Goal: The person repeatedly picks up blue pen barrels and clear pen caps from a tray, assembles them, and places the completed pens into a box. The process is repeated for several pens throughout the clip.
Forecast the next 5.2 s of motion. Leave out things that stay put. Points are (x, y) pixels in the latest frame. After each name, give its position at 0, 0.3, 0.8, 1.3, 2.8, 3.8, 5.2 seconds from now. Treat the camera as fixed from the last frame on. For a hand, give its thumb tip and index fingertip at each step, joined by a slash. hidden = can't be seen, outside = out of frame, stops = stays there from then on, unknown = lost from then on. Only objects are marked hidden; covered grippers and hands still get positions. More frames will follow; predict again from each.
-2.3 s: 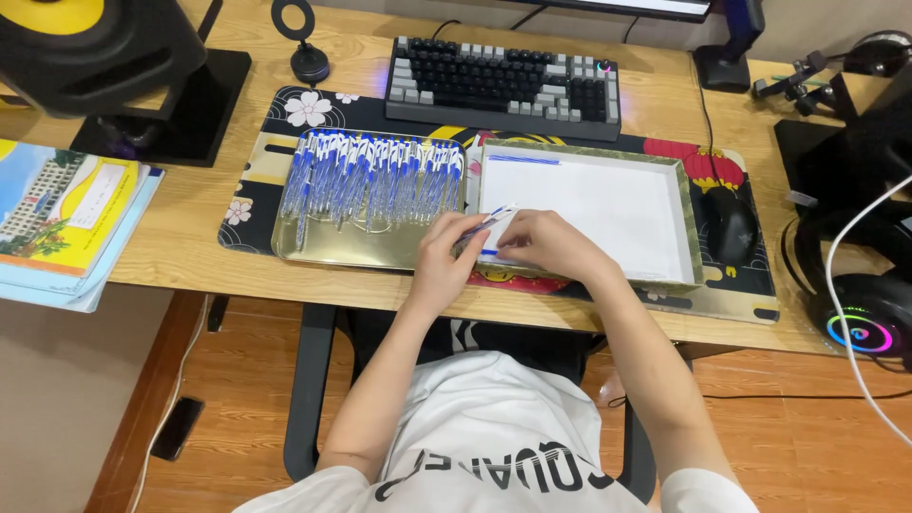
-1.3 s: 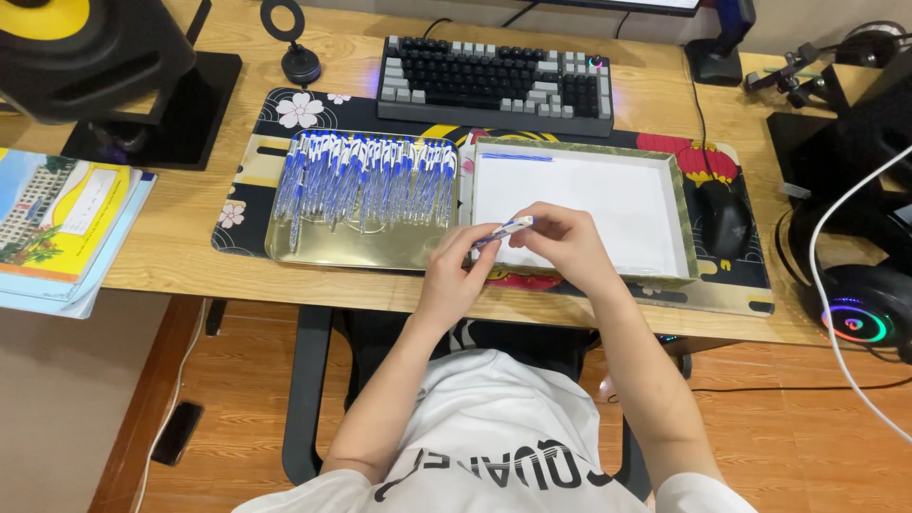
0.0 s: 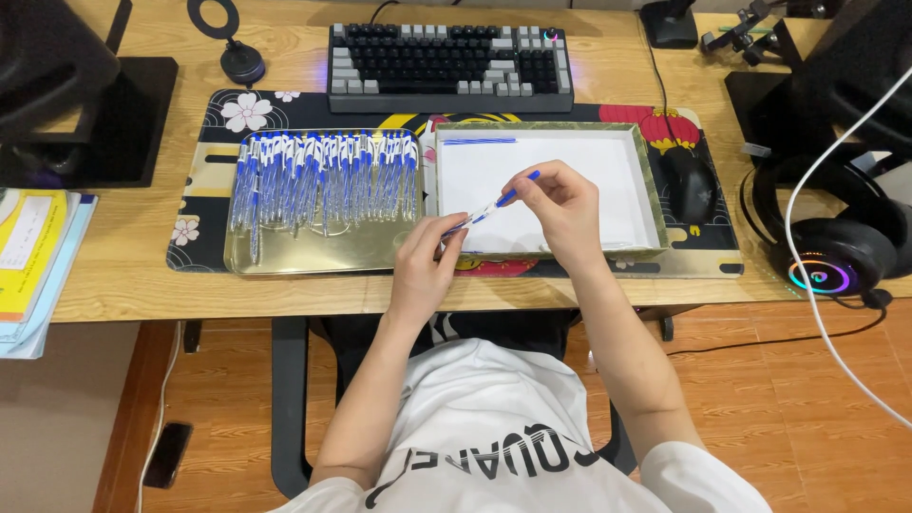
blue pen push button: (519, 188) (515, 188) (513, 187) (504, 195) (513, 212) stops
right hand: (511, 179)/(511, 181) (506, 180)/(508, 180) (501, 184)/(500, 183) (487, 199)/(487, 189) (527, 239)/(517, 207) (532, 247)/(507, 253) (535, 242)/(531, 229)

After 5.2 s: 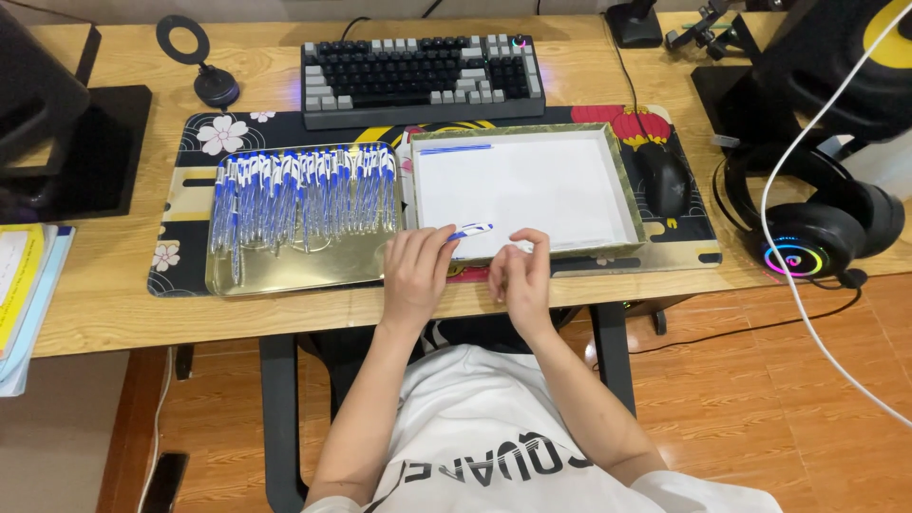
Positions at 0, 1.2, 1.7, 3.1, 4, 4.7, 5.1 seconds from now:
blue and white retractable pen: (453, 237) (452, 235) (445, 234) (224, 208) hidden hidden hidden
clear pen barrel with white clip: hidden hidden hidden hidden hidden (398, 215) (421, 202)
blue pen push button: hidden hidden hidden hidden hidden (393, 178) (432, 173)
left hand: (456, 241)/(454, 226) (450, 239)/(446, 227) (447, 237)/(446, 226) (253, 219)/(246, 215) (262, 212)/(248, 211) (395, 231)/(391, 186) (416, 231)/(416, 197)
right hand: (517, 249)/(511, 236) (480, 269)/(493, 214) (485, 265)/(472, 264) (472, 270)/(461, 271) (469, 273)/(460, 273) (453, 162)/(449, 154) (455, 140)/(451, 144)

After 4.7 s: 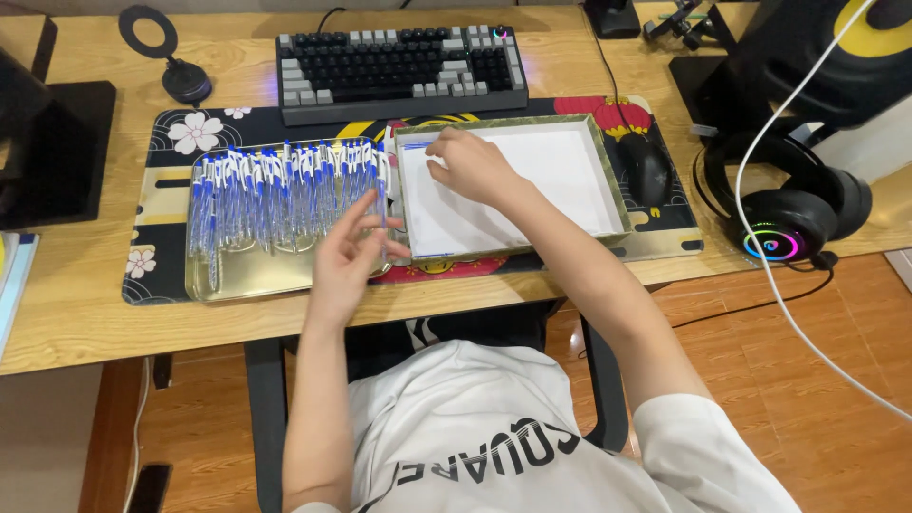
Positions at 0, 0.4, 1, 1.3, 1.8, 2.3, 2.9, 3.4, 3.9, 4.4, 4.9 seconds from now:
clear pen barrel with white clip: (382, 221) (404, 206) (387, 224) (390, 234) (396, 236) (454, 275) (451, 264) (458, 267) (440, 260) stops
blue ink refill: (432, 145) (436, 149) (444, 154) (448, 158) (480, 238) (512, 261) (488, 270) (505, 265) (508, 280) (494, 282) (491, 266)
blue pen push button: (375, 182) (415, 176) (397, 190) (407, 207) (387, 207) (443, 236) (420, 244) (438, 256) (403, 250) (411, 260) (419, 265)
left hand: (379, 237)/(373, 191) (401, 236)/(399, 201) (392, 235)/(389, 214) (398, 237)/(393, 222) (393, 241)/(397, 220) (457, 266)/(457, 241) (444, 262)/(440, 236) (455, 268)/(452, 246) (428, 262)/(427, 237) (432, 267)/(431, 244) (436, 267)/(434, 251)
right hand: (435, 163)/(430, 154) (435, 139)/(431, 142) (446, 152)/(439, 135) (452, 160)/(449, 146) (471, 239)/(469, 224) (507, 259)/(498, 255) (473, 266)/(467, 262) (470, 263)/(463, 261) (473, 268)/(466, 260) (457, 269)/(450, 264) (450, 263)/(445, 257)

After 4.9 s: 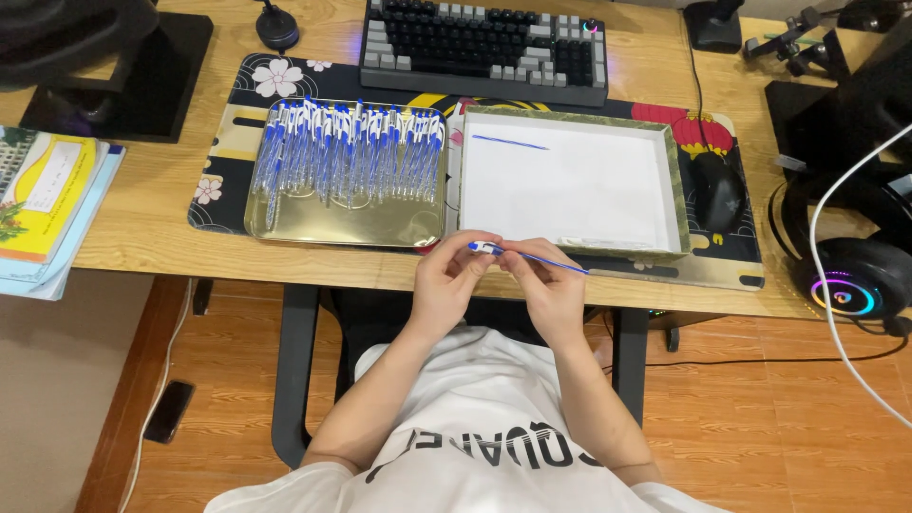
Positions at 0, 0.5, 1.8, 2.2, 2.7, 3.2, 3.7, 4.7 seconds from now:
clear pen barrel with white clip: (490, 251) (481, 255) (440, 249) (457, 252) (464, 255) (467, 256) (463, 254) (488, 248)
blue ink refill: (547, 261) (587, 236) (515, 128) stops
blue pen push button: (473, 247) (463, 226) (440, 210) (466, 226) (541, 200) (491, 231) (488, 237) (496, 241)
left hand: (490, 252)/(490, 236) (482, 246)/(477, 224) (442, 232)/(452, 211) (463, 235)/(474, 253) (461, 231)/(474, 256) (462, 231)/(477, 254) (461, 229)/(477, 248) (421, 218)/(447, 215)
right hand: (504, 251)/(501, 244) (569, 231)/(540, 240) (450, 200)/(436, 200) (465, 224)/(453, 230) (530, 204)/(524, 196) (488, 229)/(479, 224) (483, 227)/(473, 216) (491, 274)/(484, 236)

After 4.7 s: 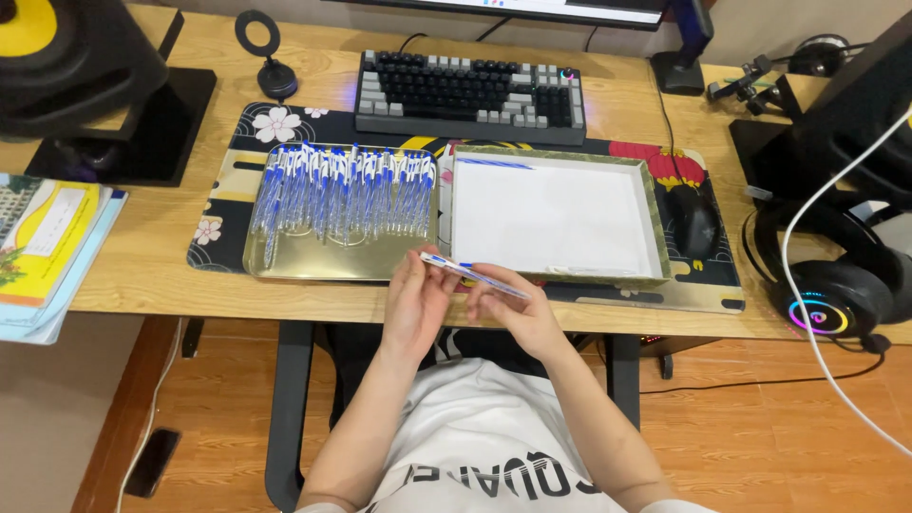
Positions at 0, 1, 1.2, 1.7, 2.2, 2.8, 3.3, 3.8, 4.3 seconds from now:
clear pen barrel with white clip: (476, 278) (525, 206) (597, 154) (604, 244) (605, 270) stops
blue ink refill: (482, 279) (503, 249) (503, 252) (473, 236) (466, 229) (484, 240) stops
small metal spring: hidden hidden (514, 229) (480, 214) (471, 204) (496, 216) hidden hidden hidden
left hand: (412, 251)/(436, 248) (489, 287)/(492, 273) (492, 288)/(495, 276) (468, 274)/(469, 264) stops
right hand: (480, 302)/(472, 266) (511, 227)/(503, 213) (570, 182)/(559, 166) (622, 246)/(615, 244) (617, 264)/(615, 258) (499, 214)/(490, 211) (573, 188)/(573, 185) (614, 181)/(617, 182) (608, 180)/(613, 179)

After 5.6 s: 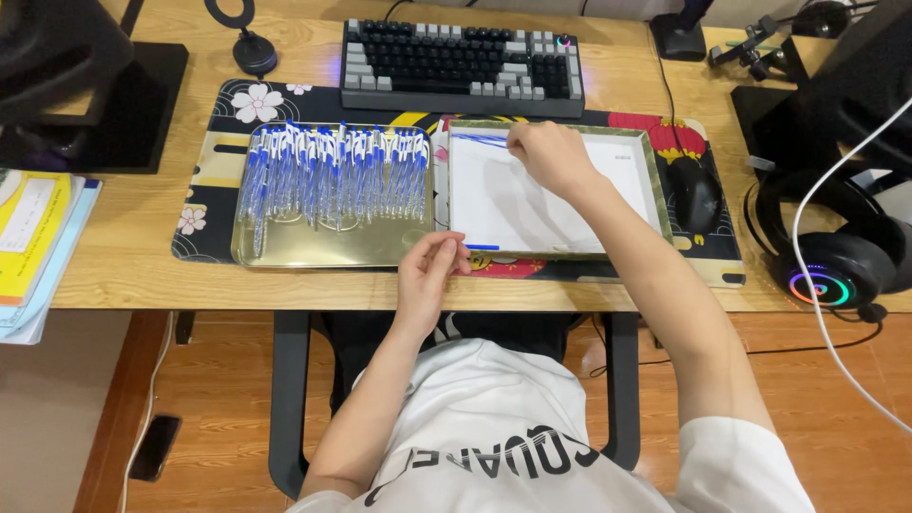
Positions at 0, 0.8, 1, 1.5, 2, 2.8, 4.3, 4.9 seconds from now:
blue ink refill: (492, 141) (486, 140) (485, 140) (485, 139) (486, 144) (549, 178) (504, 290) (525, 276)
blue and white retractable pen: hidden hidden hidden (340, 160) (330, 164) (409, 203) (463, 248) (474, 261)
left hand: (452, 242)/(463, 235) (467, 253)/(478, 248) (467, 253)/(478, 247) (386, 187)/(391, 182) (341, 191)/(331, 171) (403, 222)/(417, 204) (466, 250)/(464, 234) (476, 263)/(467, 238)
right hand: (516, 151)/(515, 149) (509, 140)/(508, 138) (506, 139)/(505, 140) (509, 140)/(505, 141) (509, 143)/(506, 146) (535, 191)/(532, 178) (482, 270)/(482, 273) (489, 267)/(486, 262)

